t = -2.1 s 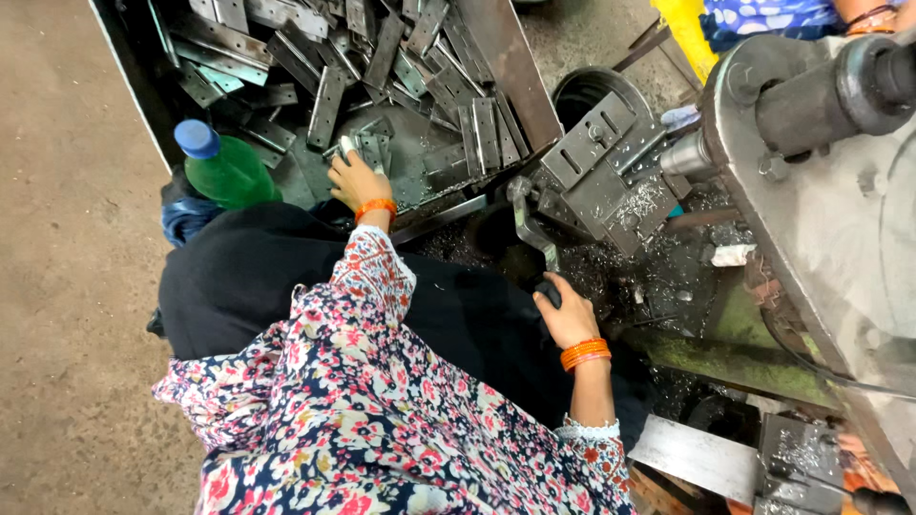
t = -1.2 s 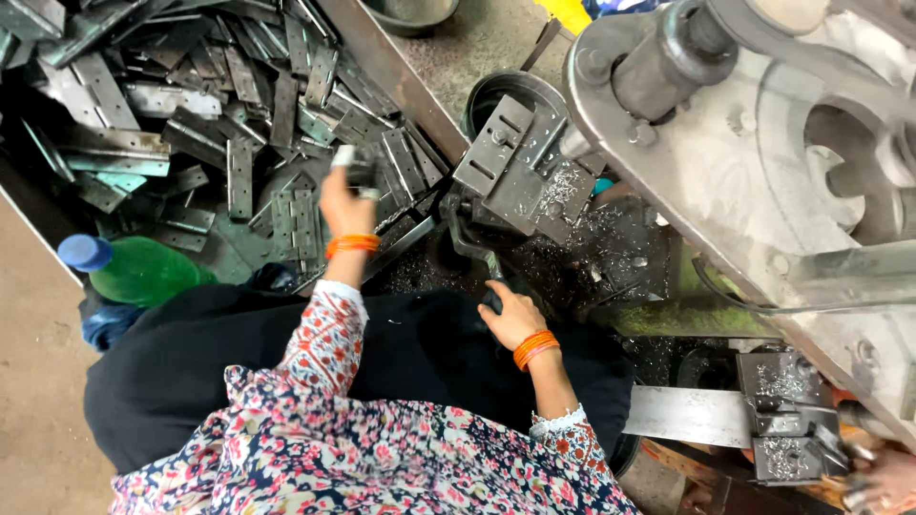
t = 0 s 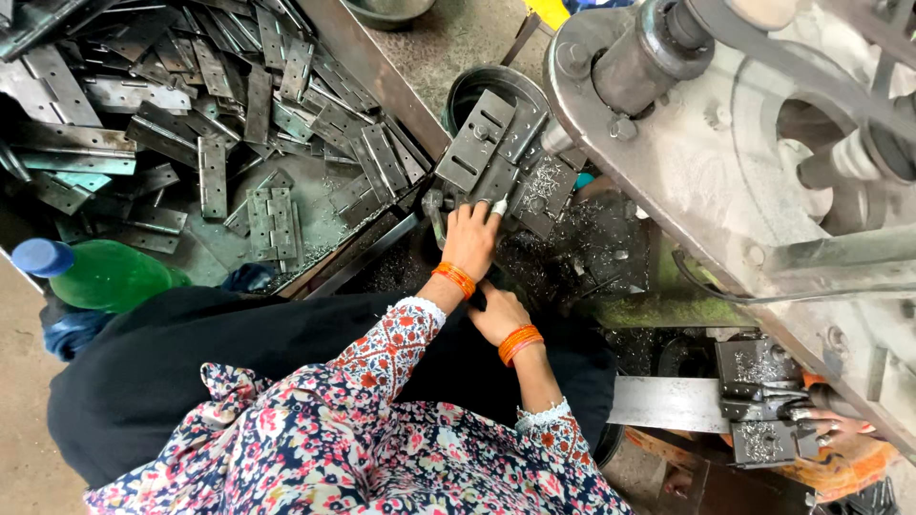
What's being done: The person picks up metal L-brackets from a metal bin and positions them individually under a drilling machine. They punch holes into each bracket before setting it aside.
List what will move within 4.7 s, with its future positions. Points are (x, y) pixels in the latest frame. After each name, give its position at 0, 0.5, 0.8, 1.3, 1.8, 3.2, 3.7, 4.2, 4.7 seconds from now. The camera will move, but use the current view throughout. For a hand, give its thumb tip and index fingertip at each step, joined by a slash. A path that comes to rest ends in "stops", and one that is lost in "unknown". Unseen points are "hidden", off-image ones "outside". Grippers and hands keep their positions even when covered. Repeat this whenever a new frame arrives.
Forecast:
steel hinge brackets: (498, 183) (506, 192) (502, 183) (504, 174) (503, 173) (507, 164) (515, 159) (512, 156) (531, 145)
left hand: (489, 233)/(499, 207) (494, 242)/(498, 224) (481, 235)/(483, 214) (478, 225)/(480, 210) (485, 219)/(483, 209) (488, 210)/(489, 192) (495, 204)/(494, 190) (492, 200)/(492, 187) (507, 185)/(508, 169)
right hand: (466, 305)/(476, 283) (466, 305)/(478, 284) (467, 309)/(485, 264) (472, 294)/(495, 256) (471, 295)/(491, 260) (459, 330)/(486, 282) (455, 337)/(480, 289) (467, 313)/(487, 279) (448, 333)/(477, 291)

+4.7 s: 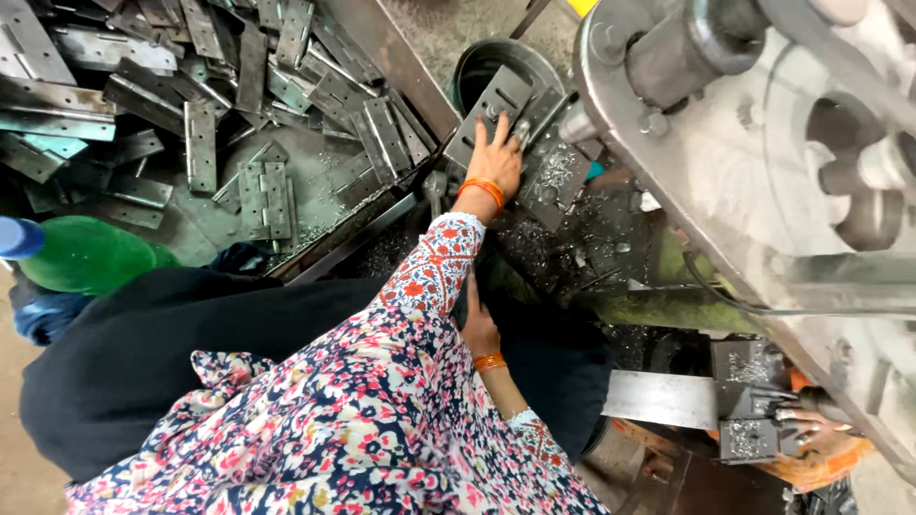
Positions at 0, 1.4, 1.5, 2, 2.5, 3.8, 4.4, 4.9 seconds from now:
steel hinge brackets: (542, 122) (513, 206) (521, 203) (512, 166) (504, 161) (519, 130) (517, 124) (519, 119)
bent metal lever with black grip: hidden hidden hidden (489, 233) (474, 236) hidden (471, 245) (462, 262)
left hand: (515, 164)/(516, 147) (471, 190)/(470, 178) (478, 187)/(483, 175) (480, 196)/(488, 163) (481, 196)/(483, 187) (505, 168)/(501, 161) stops
right hand: (447, 314)/(479, 273) (535, 222)/(560, 201) (550, 218)/(563, 205) (500, 216)/(502, 192) (474, 288)/(496, 237) (476, 274)/(487, 248) (463, 295)/(472, 265) (445, 311)/(452, 284)

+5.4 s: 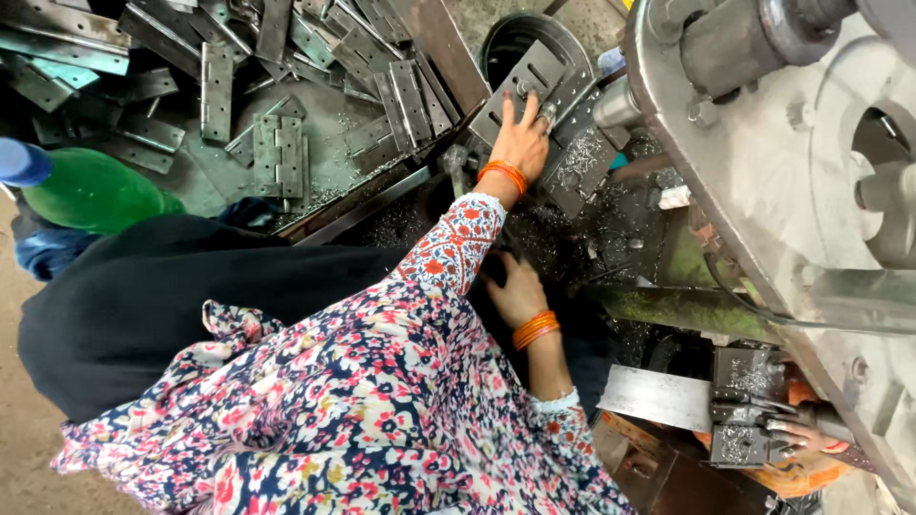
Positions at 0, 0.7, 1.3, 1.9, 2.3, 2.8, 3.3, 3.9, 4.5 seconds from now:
steel hinge brackets: (278, 154) (278, 154) (284, 132) (413, 86) (552, 139) (553, 133) (556, 121) (560, 109) (553, 119)
bent metal lever with black grip: (497, 233) (494, 225) (483, 211) (497, 212) (500, 231) (508, 225) (501, 217) (483, 241) (493, 232)
left hand: (541, 149)/(539, 132) (495, 134)/(512, 100) (295, 159)/(255, 127) (417, 107)/(398, 62) (532, 194)/(552, 163) (521, 191)/(521, 171) (528, 168)/(526, 158) (535, 159)/(530, 152) (530, 157)/(524, 148)
right hand: (485, 278)/(494, 254) (474, 283)/(486, 251) (482, 264)/(490, 241) (484, 264)/(496, 240) (485, 266)/(498, 240) (487, 266)/(504, 241) (496, 250)/(510, 230) (459, 287)/(469, 261) (477, 275)/(493, 252)

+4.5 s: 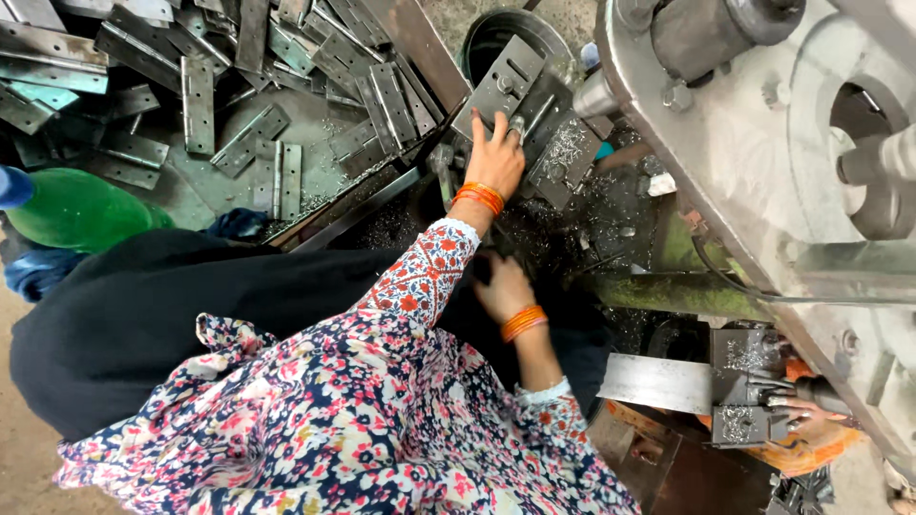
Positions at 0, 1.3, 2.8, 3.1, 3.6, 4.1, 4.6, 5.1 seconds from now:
steel hinge brackets: (534, 119) (543, 104) (508, 162) (527, 182) (515, 162) (519, 154) (528, 134) (533, 122)
left hand: (516, 157)/(510, 147) (521, 147)/(517, 134) (497, 188)/(501, 172) (490, 173)/(486, 162) (487, 170)/(481, 130) (495, 197)/(498, 177) (503, 171)/(507, 160) (509, 160)/(505, 155)
right hand: (474, 280)/(488, 255) (482, 272)/(494, 246) (480, 261)/(494, 235) (540, 215)/(561, 193) (526, 206)/(522, 177) (500, 233)/(518, 194) (458, 295)/(470, 260) (475, 282)/(493, 252)

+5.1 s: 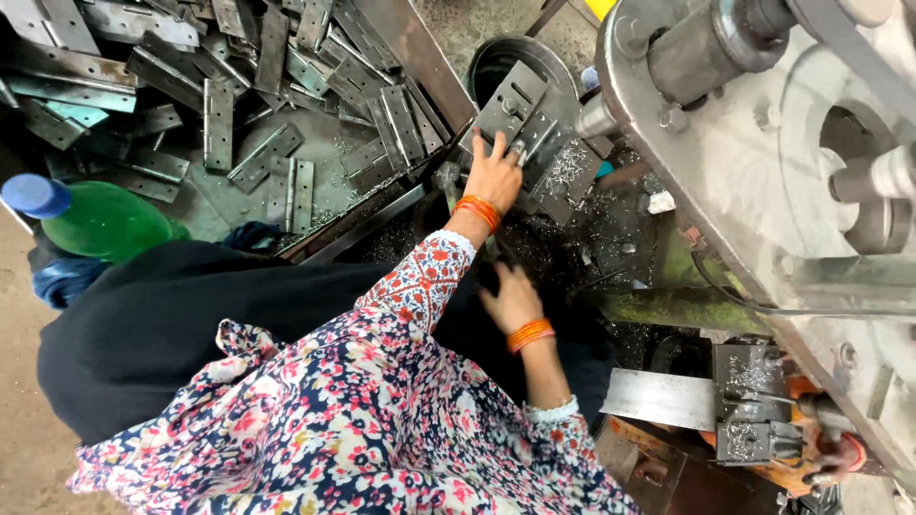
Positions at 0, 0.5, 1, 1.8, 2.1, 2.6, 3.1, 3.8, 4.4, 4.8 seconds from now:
steel hinge brackets: (537, 142) (532, 135) (538, 132) (546, 118) (546, 112) (560, 103) stops
steel hinge brackets: (292, 195) (292, 195) (292, 195) (292, 195) (292, 195) (292, 195) (286, 162) (441, 91) (559, 147) (538, 144)
bent metal lever with black grip: (490, 243) (485, 238) (479, 249) (484, 242) (482, 241) (485, 242) (476, 219) (489, 218) (491, 232) (497, 229)
left hand: (514, 177)/(510, 172) (512, 173)/(507, 164) (516, 170)/(511, 163) (522, 165)/(517, 158) (521, 158)/(516, 152) (510, 152)/(518, 130) (298, 180)/(267, 164) (423, 129)/(439, 90) (504, 194)/(505, 170) (503, 184)/(507, 174)
right hand: (478, 292)/(496, 263) (481, 278)/(491, 254) (461, 304)/(470, 279) (468, 297)/(480, 268) (476, 292)/(487, 269) (464, 302)/(479, 275) (480, 269)/(489, 248) (480, 270)/(492, 245) (481, 270)/(495, 244) (488, 266)/(502, 246)

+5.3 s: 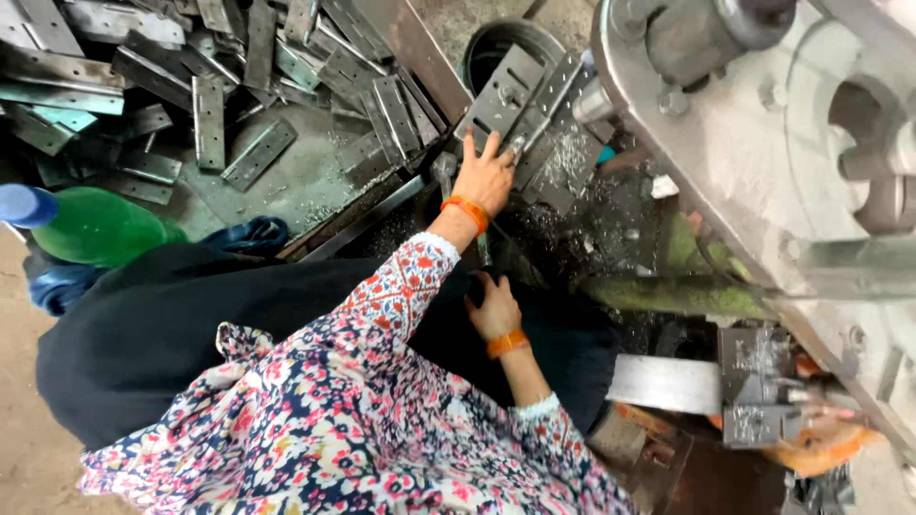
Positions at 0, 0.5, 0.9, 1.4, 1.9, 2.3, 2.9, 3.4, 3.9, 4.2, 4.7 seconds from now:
steel hinge brackets: (525, 139) (522, 139) (523, 140) (529, 133) (523, 123) (531, 121) (536, 109) (529, 126) (512, 174) (503, 194) (549, 190)
bent metal lever with black grip: (482, 243) (483, 236) (482, 236) (474, 252) (477, 238) (472, 250) (461, 248) (484, 235) (478, 234) (486, 240) (486, 240)
left hand: (502, 181)/(502, 171) (502, 181)/(501, 172) (502, 176)/(498, 171) (506, 170)/(504, 161) (509, 169)/(507, 158) (515, 163)/(514, 150) (519, 149)/(516, 140) (511, 168)/(509, 154) (485, 200)/(485, 186) (497, 185)/(496, 167) (497, 156)/(494, 122)
right hand: (464, 298)/(473, 272) (467, 290)/(479, 264) (468, 291)/(477, 265) (455, 300)/(462, 278) (470, 283)/(483, 258) (455, 301)/(463, 275) (454, 303)/(462, 281) (475, 274)/(488, 252) (470, 275)/(482, 251) (502, 251)/(523, 225) (580, 208)/(598, 194)

